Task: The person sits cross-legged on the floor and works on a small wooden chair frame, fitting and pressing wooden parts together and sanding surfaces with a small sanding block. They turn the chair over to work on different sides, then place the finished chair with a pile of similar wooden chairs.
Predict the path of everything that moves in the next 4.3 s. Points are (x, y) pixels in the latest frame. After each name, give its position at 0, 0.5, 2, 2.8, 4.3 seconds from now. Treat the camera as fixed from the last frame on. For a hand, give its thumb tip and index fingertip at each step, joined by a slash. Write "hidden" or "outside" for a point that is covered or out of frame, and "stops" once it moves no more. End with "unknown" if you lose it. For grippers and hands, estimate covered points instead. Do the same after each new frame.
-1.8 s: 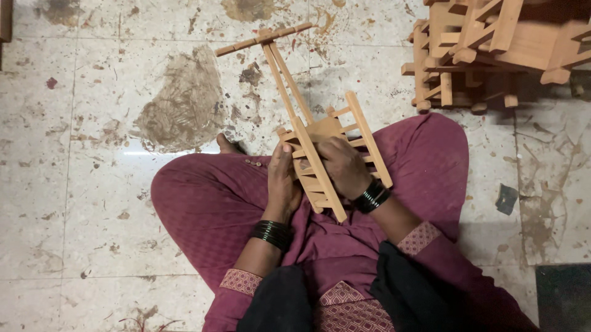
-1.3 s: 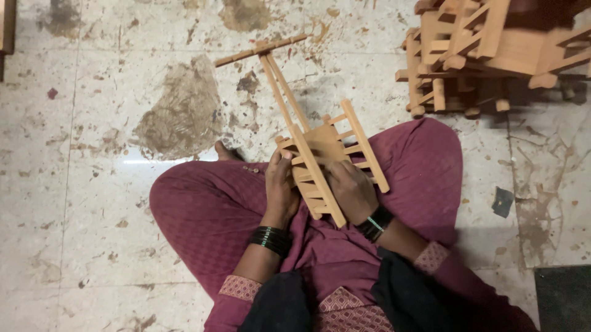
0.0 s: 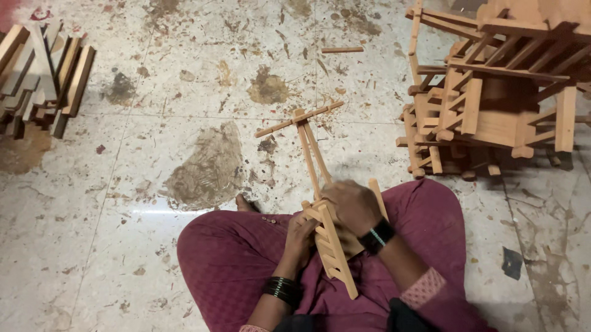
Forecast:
small wooden chair-like frame with T-shaped handle: (329, 214) (322, 211) (304, 165) (314, 182) (317, 198)
small gray folded sandpaper: (325, 191) (385, 198) (341, 142) (334, 95) (291, 126)
left hand: (317, 219)/(323, 219) (312, 226)/(314, 210) (299, 153)/(299, 145) (308, 174)/(313, 166) (321, 168)/(324, 169)
right hand: (334, 197)/(324, 192) (394, 199)/(393, 193) (333, 140)/(335, 134) (331, 97)/(332, 83) (291, 126)/(290, 118)

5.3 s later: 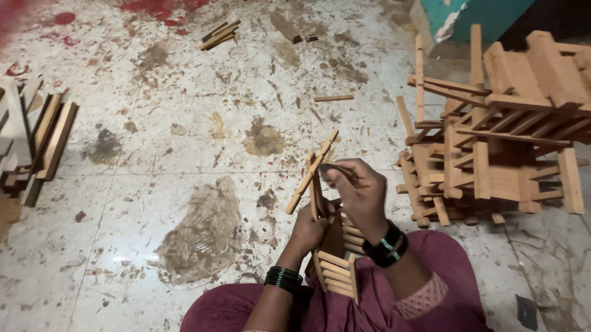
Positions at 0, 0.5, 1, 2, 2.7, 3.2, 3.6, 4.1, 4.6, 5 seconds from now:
small wooden chair-like frame with T-shaped handle: (330, 235) (333, 237) (325, 236) (337, 259) (335, 258) (329, 248) (327, 251) (330, 252) (330, 250) (334, 247)
small gray folded sandpaper: (330, 171) (318, 170) (362, 185) (343, 197) (359, 206) (341, 206) (322, 222) (326, 226) (331, 253) (343, 244)
left hand: (327, 220)/(333, 212) (330, 219)/(333, 214) (322, 233)/(332, 220) (336, 250)/(350, 239) (332, 251)/(351, 231) (310, 217)/(329, 194) (306, 205)/(327, 191) (306, 206)/(324, 198) (313, 205)/(331, 192) (315, 206)/(332, 195)
right hand: (333, 171)/(331, 165) (322, 174)/(325, 168) (360, 186)/(366, 183) (344, 201)/(346, 195) (355, 206)/(360, 204) (345, 208)/(346, 204) (326, 228)/(317, 221) (335, 223)/(319, 219) (327, 253)/(330, 247) (348, 239)/(339, 240)

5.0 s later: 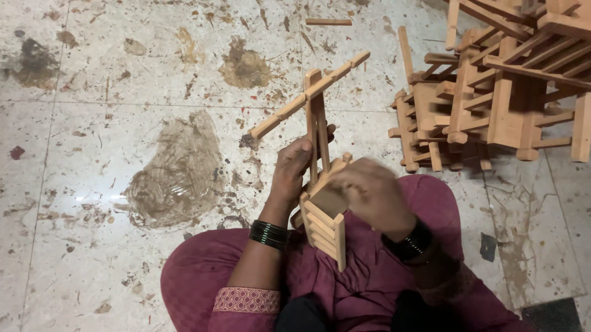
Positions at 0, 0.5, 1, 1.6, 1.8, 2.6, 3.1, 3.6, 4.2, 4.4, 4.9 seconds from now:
small wooden chair-like frame with T-shaped handle: (326, 189) (330, 186) (330, 185) (331, 193) (328, 194) (320, 176) (306, 175) (290, 149) (291, 167) (292, 167) (287, 155)
small gray folded sandpaper: (336, 185) (337, 149) (339, 146) (336, 196) (320, 192) (347, 182) (321, 159) (296, 168) (305, 151) (299, 156) (296, 156)
left hand: (307, 144)/(326, 133) (316, 147)/(327, 135) (320, 146)/(327, 130) (330, 151)/(341, 132) (324, 157)/(338, 137) (294, 136)/(305, 138) (293, 158)/(290, 136) (265, 157)/(257, 126) (275, 160)/(273, 141) (274, 152)/(282, 149) (263, 142)/(270, 135)
right hand: (342, 181)/(331, 181) (335, 154)/(340, 156) (345, 157)/(346, 153) (337, 192)/(333, 191) (317, 195)/(327, 193) (350, 185)/(347, 170) (321, 171)/(318, 165) (300, 179)/(296, 166) (311, 154)/(302, 146) (297, 168)/(292, 163) (292, 185)/(287, 172)

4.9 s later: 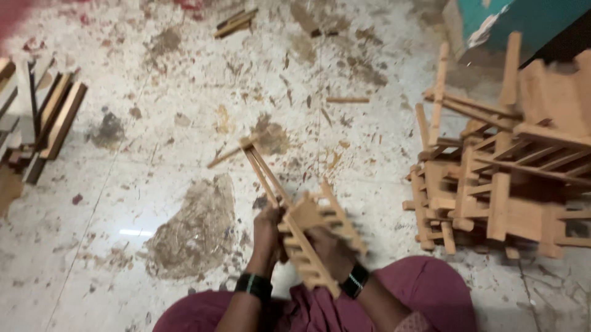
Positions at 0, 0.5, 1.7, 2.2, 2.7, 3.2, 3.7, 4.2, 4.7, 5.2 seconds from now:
small wooden chair-like frame with T-shaped handle: (302, 219) (311, 214) (306, 213) (315, 211) stops
small gray folded sandpaper: (306, 224) (301, 225) (326, 231) (327, 200) (341, 269) (310, 192) (339, 203) (335, 268) (337, 233) (303, 193)
left hand: (279, 206)/(288, 199) (278, 203)/(288, 194) (308, 225)/(294, 200) (311, 221)/(291, 194) (317, 216)/(297, 195) (297, 197)/(300, 189) (302, 198)/(298, 190) (302, 200)/(299, 192) (305, 201)/(301, 192) (302, 196)/(298, 187)
right hand: (301, 251)/(298, 238) (304, 243)/(299, 227) (324, 218)/(316, 215) (336, 204)/(328, 193) (343, 269)/(339, 265) (314, 197)/(303, 189) (351, 210)/(336, 207) (346, 272)/(335, 263) (342, 236)/(336, 237) (301, 195)/(299, 191)

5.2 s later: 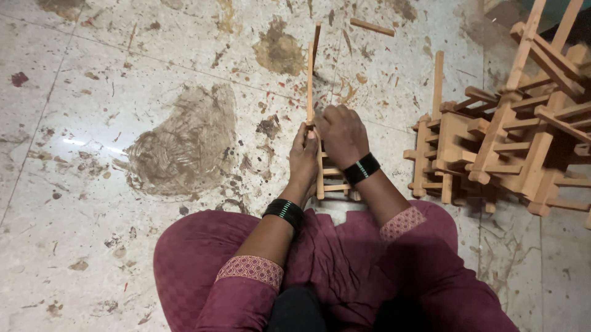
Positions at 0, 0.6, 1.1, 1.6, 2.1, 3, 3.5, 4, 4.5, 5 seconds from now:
small wooden chair-like frame with T-shaped handle: (326, 143) (326, 140) (297, 141) (315, 156) (316, 157) (320, 155) (321, 155) (305, 169) (303, 179) (304, 181)
small gray folded sandpaper: (319, 121) (335, 210) (346, 172) (320, 177) (311, 147) (319, 164) (321, 195) (363, 153) (323, 149) (317, 159)
left hand: (315, 123)/(306, 114) (310, 126)/(302, 117) (285, 117)/(279, 136) (300, 147)/(303, 147) (303, 148)/(286, 134) (305, 144)/(287, 132) (313, 149)/(305, 138) (300, 156)/(297, 134) (281, 169)/(285, 145) (279, 167)/(283, 145)
right hand: (317, 122)/(315, 118) (352, 201)/(336, 201) (345, 159)/(344, 153) (322, 174)/(316, 167) (307, 138)/(307, 137) (315, 157)/(313, 156) (318, 190)/(316, 190) (365, 152)/(362, 149) (320, 142)/(320, 141) (311, 153)/(311, 153)

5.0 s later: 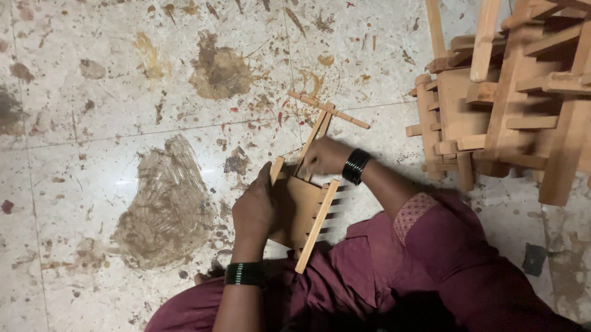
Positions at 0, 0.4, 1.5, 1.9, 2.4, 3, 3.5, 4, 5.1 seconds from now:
small wooden chair-like frame with T-shaped handle: (299, 194) (295, 189) (304, 184) (291, 176) (288, 172) (280, 176) stops
small gray folded sandpaper: (306, 166) (312, 98) (325, 139) (352, 137) (317, 141) (307, 175) (315, 176) (327, 144) (293, 179)
left hand: (267, 189)/(266, 162) (335, 221)/(327, 178) (339, 209)/(333, 171) (319, 195)/(318, 170) (292, 188)/(288, 151) (268, 188)/(264, 161) (264, 186)/(255, 157) (265, 187)/(257, 161) (267, 181)/(263, 154)
right hand: (297, 163)/(297, 162) (309, 88)/(300, 85) (316, 137)/(312, 140) (349, 126)/(349, 119) (324, 144)/(315, 136) (317, 172)/(303, 179) (319, 169)/(320, 170) (325, 144)/(330, 142) (301, 179)/(300, 180)

